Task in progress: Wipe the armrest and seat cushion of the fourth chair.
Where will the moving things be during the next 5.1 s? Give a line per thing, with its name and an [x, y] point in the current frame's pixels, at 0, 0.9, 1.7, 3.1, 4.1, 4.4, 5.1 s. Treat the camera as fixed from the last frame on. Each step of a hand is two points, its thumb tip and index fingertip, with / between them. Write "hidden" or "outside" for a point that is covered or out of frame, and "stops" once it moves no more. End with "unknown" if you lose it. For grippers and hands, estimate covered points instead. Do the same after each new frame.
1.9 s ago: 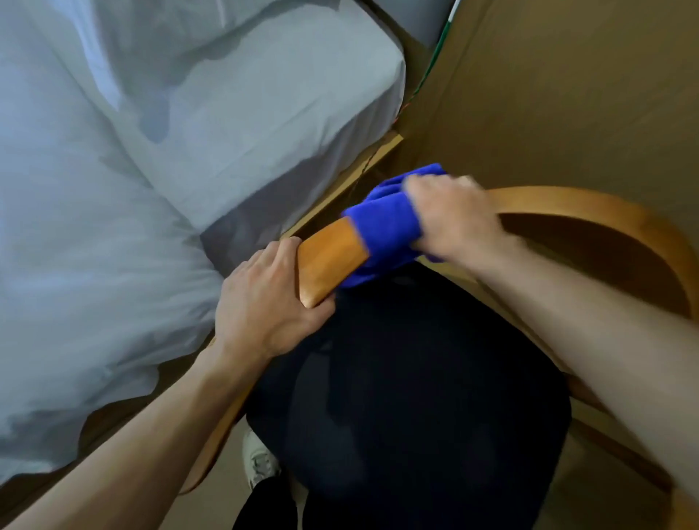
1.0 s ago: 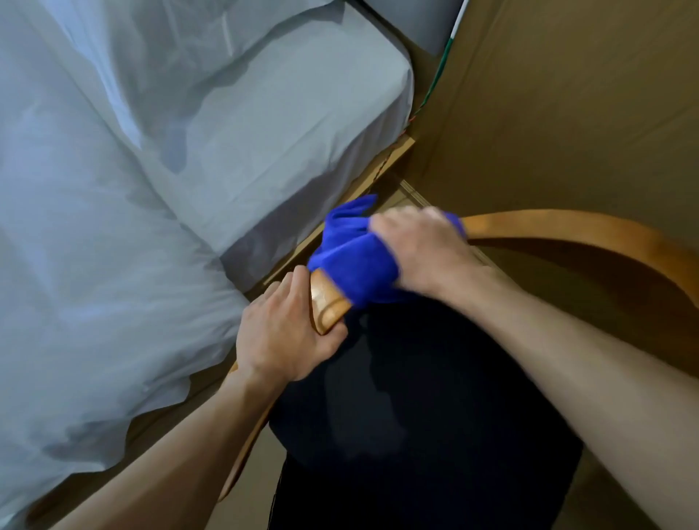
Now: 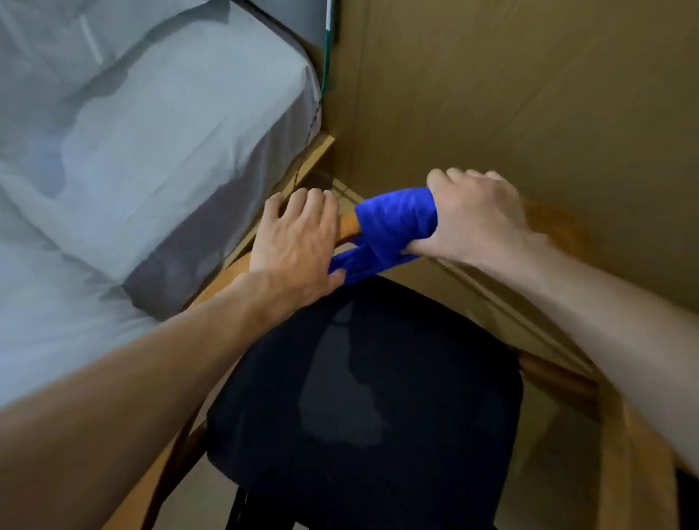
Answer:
blue cleaning cloth: [395, 221] [506, 235] [420, 262] [517, 301] [568, 284] [570, 337] [598, 316]
left hand: [347, 267]/[327, 196] [411, 225]/[392, 202] [408, 234]/[390, 198] [470, 268]/[515, 185] [547, 277]/[571, 250] [553, 283]/[579, 253] [583, 272]/[616, 240]
right hand: [402, 247]/[438, 197] [494, 242]/[540, 217] [400, 219]/[399, 187] [537, 280]/[579, 275] [560, 285]/[585, 276] [578, 344]/[603, 324] [606, 322]/[626, 315]

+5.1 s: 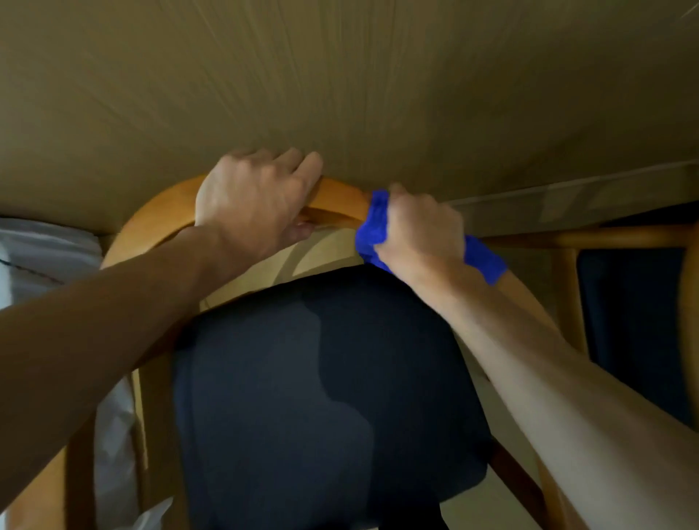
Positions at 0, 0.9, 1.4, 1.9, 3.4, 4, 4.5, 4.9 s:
blue cleaning cloth: [378, 232] [448, 255] [451, 271] [483, 297] [559, 457] [556, 459] [466, 331] [370, 260]
left hand: [313, 221]/[297, 177] [304, 222]/[293, 164] [435, 260]/[463, 224] [429, 263]/[470, 231] [483, 343]/[559, 309] [482, 366]/[574, 323] [417, 344]/[439, 280] [268, 288]/[233, 216]
right hand: [389, 230]/[395, 211] [443, 283]/[484, 246] [430, 270]/[481, 235] [468, 317]/[536, 279] [539, 491]/[613, 469] [529, 490]/[629, 467] [459, 305]/[521, 255] [342, 221]/[353, 177]

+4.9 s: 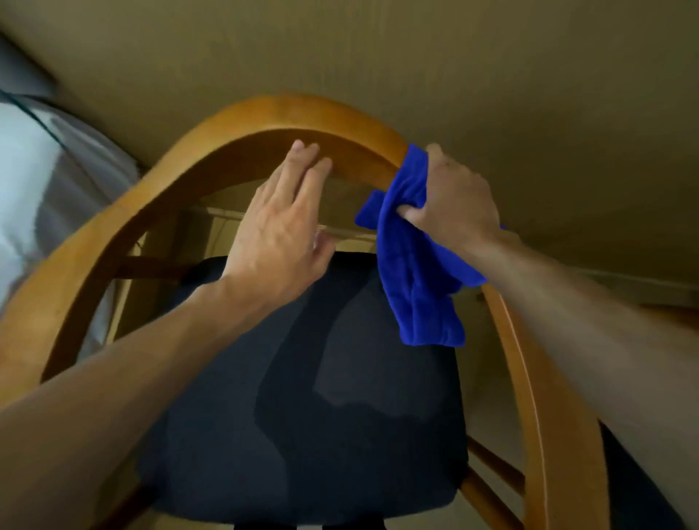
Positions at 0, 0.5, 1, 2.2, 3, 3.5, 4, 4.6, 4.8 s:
blue cleaning cloth: [411, 249] [189, 231] [96, 250] outside [105, 384] [198, 229] [232, 261] [297, 342] [308, 375]
left hand: [321, 230]/[321, 151] [111, 251]/[63, 182] [27, 474]/outside outside outside [91, 185]/[154, 77] [155, 135]/[184, 100] [227, 403]/[239, 365] [243, 466]/[258, 438]
right hand: [399, 204]/[423, 168] [160, 234]/[138, 197] [106, 307]/[13, 290] outside/[40, 479] [191, 281]/[186, 273] [304, 199]/[239, 181] [319, 137]/[306, 123] [339, 381]/[357, 349] [334, 468]/[359, 440]

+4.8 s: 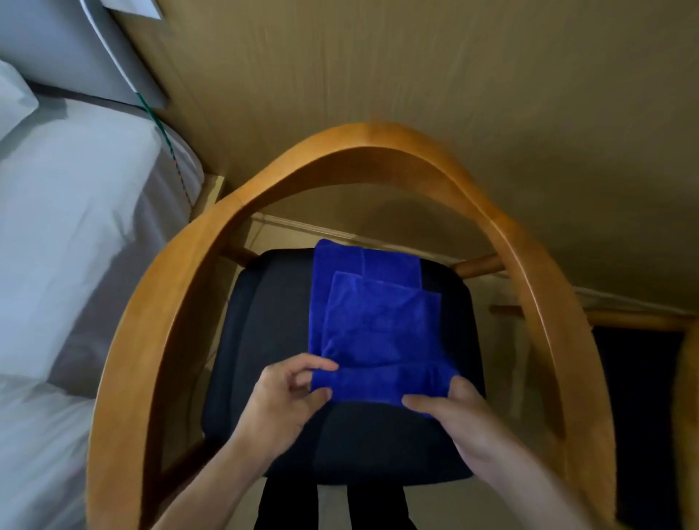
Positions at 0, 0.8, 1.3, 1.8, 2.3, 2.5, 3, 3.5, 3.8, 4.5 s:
blue cleaning cloth: [377, 330] [366, 299] [372, 331] [376, 322] [368, 359] [363, 256] [355, 298] [350, 338] [315, 253] [270, 280]
left hand: [330, 394]/[342, 373] [320, 366]/[331, 311] [331, 368]/[338, 370] [356, 324]/[361, 271] [349, 378]/[349, 344] [339, 269]/[338, 233] [326, 318]/[332, 288] [323, 351]/[328, 318] [290, 262]/[298, 241] [245, 306]/[235, 276]
right hand: [398, 402]/[414, 387] [391, 364]/[388, 310] [390, 380]/[396, 384] [385, 332]/[403, 282] [379, 384]/[373, 353] [375, 277]/[373, 250] [379, 315]/[359, 283] [369, 347]/[346, 315] [340, 256]/[314, 235] [306, 272]/[271, 249]

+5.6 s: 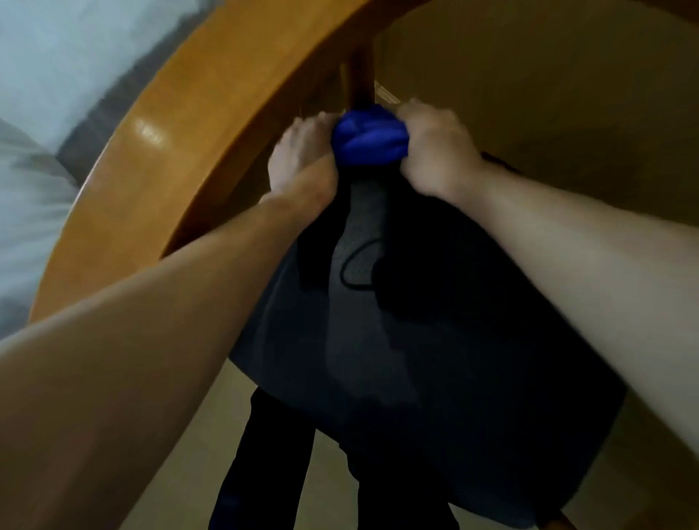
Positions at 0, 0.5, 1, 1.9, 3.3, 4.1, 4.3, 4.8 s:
blue cleaning cloth: [369, 139] [374, 346] [516, 198] [606, 267] [609, 372] [578, 443] [688, 417] [462, 452]
left hand: [323, 142]/[339, 109] [327, 414]/[344, 339] [467, 201]/[512, 163] [552, 258]/[607, 240] [568, 334]/[609, 323] [519, 387]/[574, 397] [641, 371]/[688, 378] [403, 398]/[477, 427]
right hand: [411, 148]/[395, 113] [430, 369]/[383, 315] [565, 245]/[552, 178] [623, 329]/[641, 271] [597, 411]/[649, 383] [550, 489]/[623, 445] [690, 449]/outside [431, 500]/[490, 469]

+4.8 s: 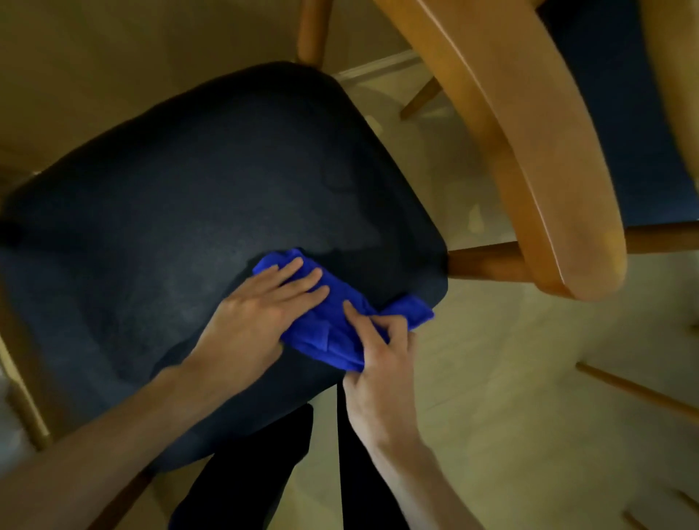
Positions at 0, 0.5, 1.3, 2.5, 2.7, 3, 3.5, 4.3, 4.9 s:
blue cleaning cloth: [331, 317] [418, 264] [437, 257] [257, 335] [163, 394] [337, 301] [136, 392] [159, 372] [52, 389]
left hand: [262, 342]/[318, 293] [404, 243]/[432, 227] [411, 241]/[422, 231] [222, 349]/[261, 312] [138, 402]/[183, 344] [304, 286]/[331, 252] [117, 398]/[129, 350] [176, 436]/[138, 404] [101, 440]/[31, 434]
right hand: [355, 363]/[351, 303] [405, 325]/[429, 273] [437, 318]/[452, 263] [270, 392]/[267, 335] [193, 430]/[175, 377] [354, 329]/[351, 276] [153, 429]/[144, 374] [201, 359]/[145, 369] [38, 392]/[27, 405]

